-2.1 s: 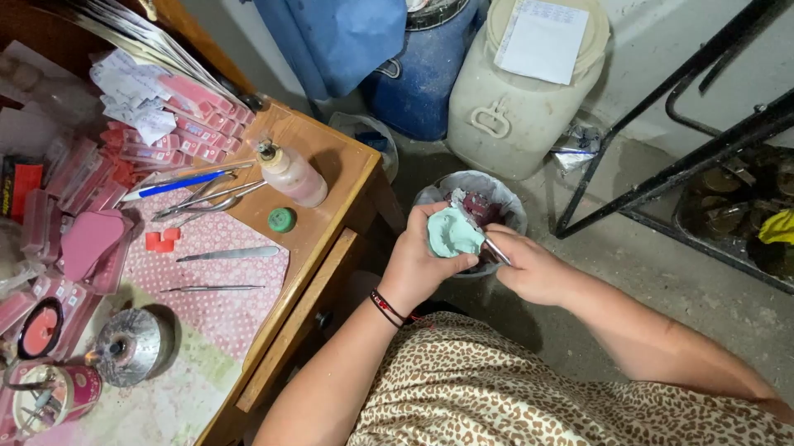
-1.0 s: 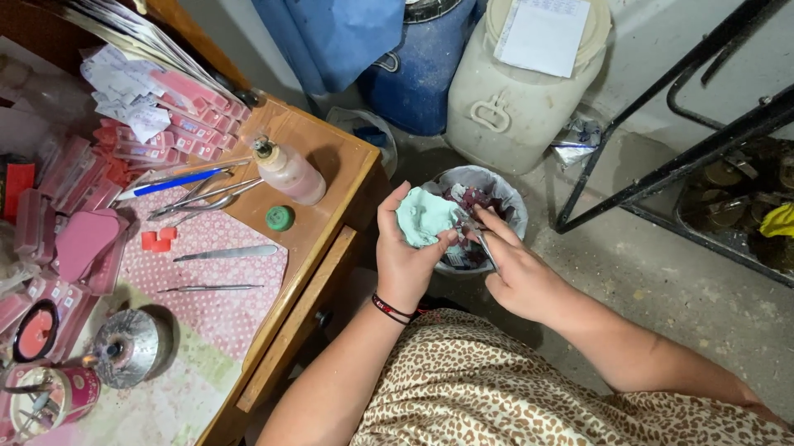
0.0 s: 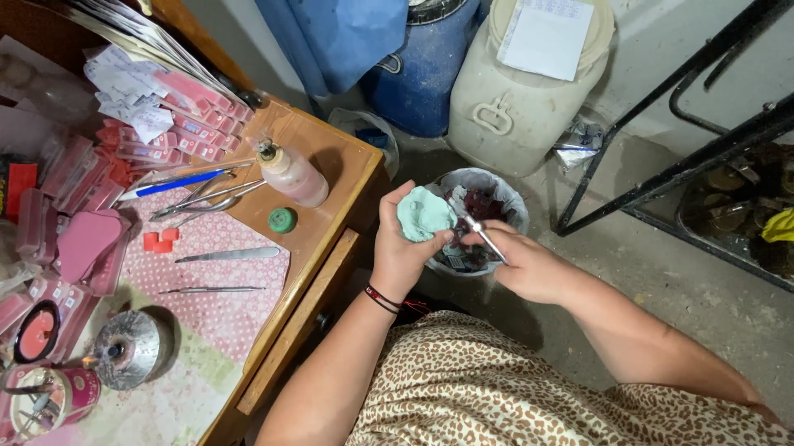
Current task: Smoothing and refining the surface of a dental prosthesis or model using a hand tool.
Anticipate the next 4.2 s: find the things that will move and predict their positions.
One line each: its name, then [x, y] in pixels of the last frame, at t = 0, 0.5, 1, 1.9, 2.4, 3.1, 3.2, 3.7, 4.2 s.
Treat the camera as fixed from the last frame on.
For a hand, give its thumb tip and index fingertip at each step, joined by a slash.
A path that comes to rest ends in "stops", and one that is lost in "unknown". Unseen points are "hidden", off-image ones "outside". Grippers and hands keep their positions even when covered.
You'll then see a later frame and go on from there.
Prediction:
round mint-green dental cast: [424, 214] [428, 220] [420, 206] [448, 233] [444, 233] [444, 256] [443, 253] [436, 218] [440, 229]
left hand: [452, 233]/[410, 186] [451, 245]/[423, 189] [448, 228]/[403, 181] [444, 230]/[448, 218] [439, 230]/[445, 217] [438, 249]/[446, 240] [436, 245]/[444, 236] [432, 220]/[427, 206] [441, 229]/[441, 218]
right hand: [504, 269]/[468, 242] [504, 255]/[479, 252] [472, 265]/[448, 241] [516, 265]/[477, 232] [508, 257]/[484, 260] [528, 257]/[491, 259] [519, 257]/[497, 260] [506, 273]/[462, 236] [517, 275]/[476, 244]

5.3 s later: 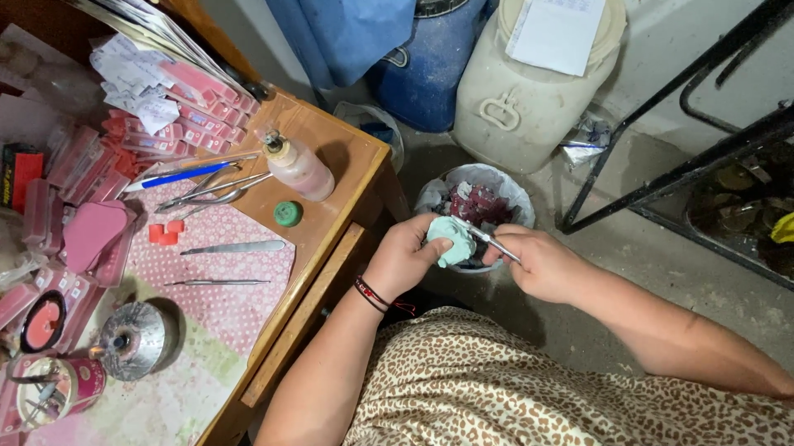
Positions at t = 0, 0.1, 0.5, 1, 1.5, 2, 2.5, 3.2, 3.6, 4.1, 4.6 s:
round mint-green dental cast: [452, 239] [450, 229] [436, 218] [442, 227] [439, 223] [445, 232] [425, 214] [424, 214] [427, 215] [433, 216] [435, 220]
steel cutting pliers: [489, 239] [489, 231] [487, 239] [489, 235] [485, 232] [487, 239] [482, 227] [469, 241] [470, 238] [473, 234] [480, 236]
left hand: [445, 237]/[449, 228] [447, 227]/[451, 219] [432, 217]/[426, 209] [440, 225]/[435, 221] [438, 222]/[434, 216] [443, 233]/[436, 222] [423, 212]/[416, 197] [426, 215]/[409, 198] [428, 218]/[421, 202] [432, 218]/[426, 201] [439, 222]/[435, 204]
right hand: [513, 259]/[489, 263] [515, 258]/[486, 253] [508, 277]/[462, 237] [514, 266]/[471, 245] [507, 268]/[472, 250] [518, 266]/[484, 263] [508, 264]/[467, 241] [481, 283]/[443, 243] [484, 264]/[452, 251] [487, 270]/[456, 242] [496, 264]/[470, 258]

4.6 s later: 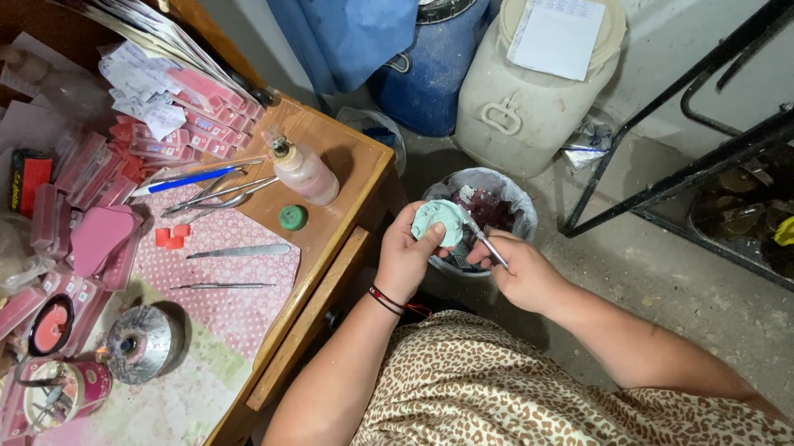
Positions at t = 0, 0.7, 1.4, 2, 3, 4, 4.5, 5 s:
round mint-green dental cast: [438, 222] [443, 231] [446, 235] [445, 228] [461, 216] [377, 343] outside outside
steel cutting pliers: [483, 238] [485, 244] [486, 241] [494, 241] [506, 214] [535, 183] [446, 232] [349, 284]
left hand: [442, 224]/[438, 207] [447, 232]/[448, 214] [450, 236]/[452, 219] [446, 224]/[447, 209] [472, 243]/[453, 186] [420, 342]/[397, 271] outside outside
right hand: [499, 266]/[473, 260] [506, 272]/[479, 267] [509, 268]/[486, 268] [522, 275]/[483, 253] [549, 244]/[516, 203] [565, 224]/[540, 177] unknown

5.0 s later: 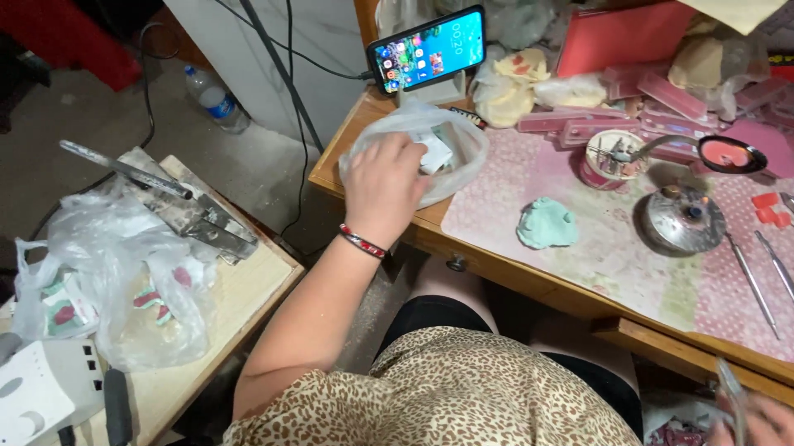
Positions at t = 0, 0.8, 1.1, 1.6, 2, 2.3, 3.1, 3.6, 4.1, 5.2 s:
horseshoe-shaped mint-green dental cast: [444, 149] [444, 149] [444, 149] [444, 149] [444, 149] [444, 149] [408, 164] [416, 111] hidden hidden
steel cutting pliers: [732, 394] [695, 276] stops
small white paper note: [431, 151] [414, 174] [472, 236] [480, 237] [497, 177] [503, 174] [517, 166] stops
translucent plastic bag with rolled rim: [419, 151] [419, 151] [419, 151] [419, 151] [424, 149] [423, 152] [418, 167] [363, 154] [433, 193] outside
left hand: [427, 179]/[421, 157] [369, 177]/[388, 183] [429, 245]/[443, 247] [430, 244]/[441, 245] [385, 170]/[384, 158] [385, 171]/[372, 131] [376, 182]/[385, 140] [321, 182]/[321, 139] [356, 226]/[365, 208] outside
right hand: [716, 419]/[724, 392] [662, 292]/[676, 304] [497, 297]/[480, 266] [508, 238]/[514, 207] [527, 180]/[521, 164] [495, 153]/[483, 151] [406, 175]/[416, 148] [419, 135]/[424, 95] [537, 143]/[543, 107] outside

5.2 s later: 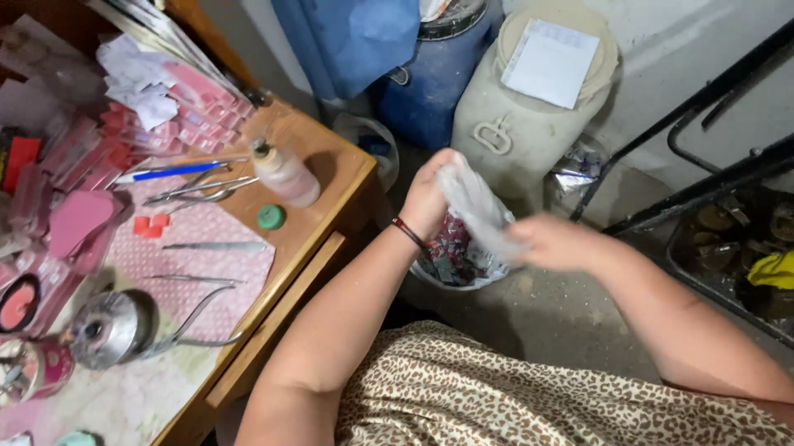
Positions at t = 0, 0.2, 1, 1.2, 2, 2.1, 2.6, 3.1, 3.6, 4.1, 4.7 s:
round mint-green dental cast: [77, 440] [77, 440] [77, 440] [77, 440] outside outside outside outside outside outside hidden
horseshoe-shaped mint-green dental cast: hidden hidden outside outside outside outside outside outside outside [129, 426] [431, 262]
steel cutting pliers: [174, 338] [174, 338] [174, 338] [174, 338] [174, 338] [174, 338] [174, 338] [174, 338] [203, 338] [317, 317] [491, 255]
translucent plastic bag with rolled rim: [476, 211] [503, 218] [482, 246] [411, 311] outside outside outside outside outside outside hidden
left hand: [468, 174]/[472, 172] [495, 245]/[493, 250] [448, 299]/[440, 296] [384, 376]/[352, 369] outside outside outside outside outside [134, 445]/[122, 373] [448, 299]/[444, 214]
right hand: [524, 254]/[506, 244] [522, 237]/[526, 233] [456, 271]/[477, 243] [415, 349]/[432, 293] outside outside outside outside [237, 365]/[232, 340] [326, 337]/[328, 328] [529, 262]/[504, 257]

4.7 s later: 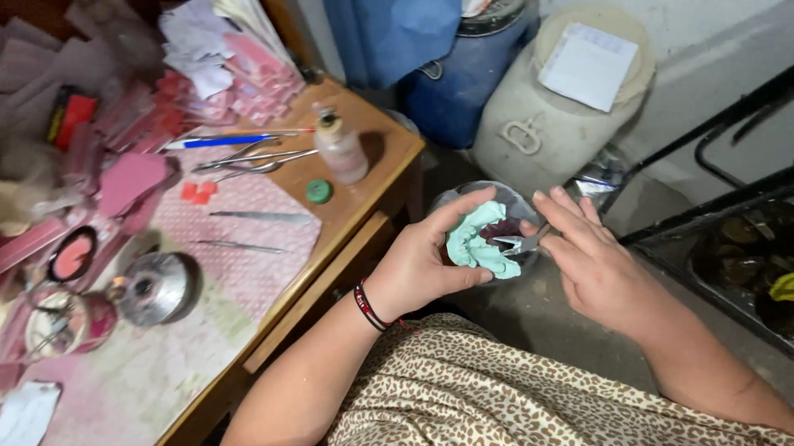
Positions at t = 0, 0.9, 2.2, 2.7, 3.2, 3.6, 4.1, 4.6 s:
horseshoe-shaped mint-green dental cast: [474, 242] [492, 224] [493, 209] [493, 215] [491, 212] [494, 213] stops
steel cutting pliers: [528, 243] [524, 232] [527, 216] [520, 227] [529, 218] [526, 226] [536, 249] [519, 208]
left hand: [490, 278]/[493, 194] [512, 254]/[503, 183] [507, 238]/[508, 169] [509, 242]/[505, 179] [506, 238]/[499, 170] [514, 238]/[500, 174] [522, 230]/[493, 172] [520, 235]/[492, 185]
right hand: [566, 252]/[542, 245] [556, 240]/[542, 233] [570, 241]/[541, 219] [554, 241]/[540, 231] [567, 247]/[526, 224] [552, 254]/[522, 237] [536, 253]/[523, 249] [534, 242]/[511, 208]

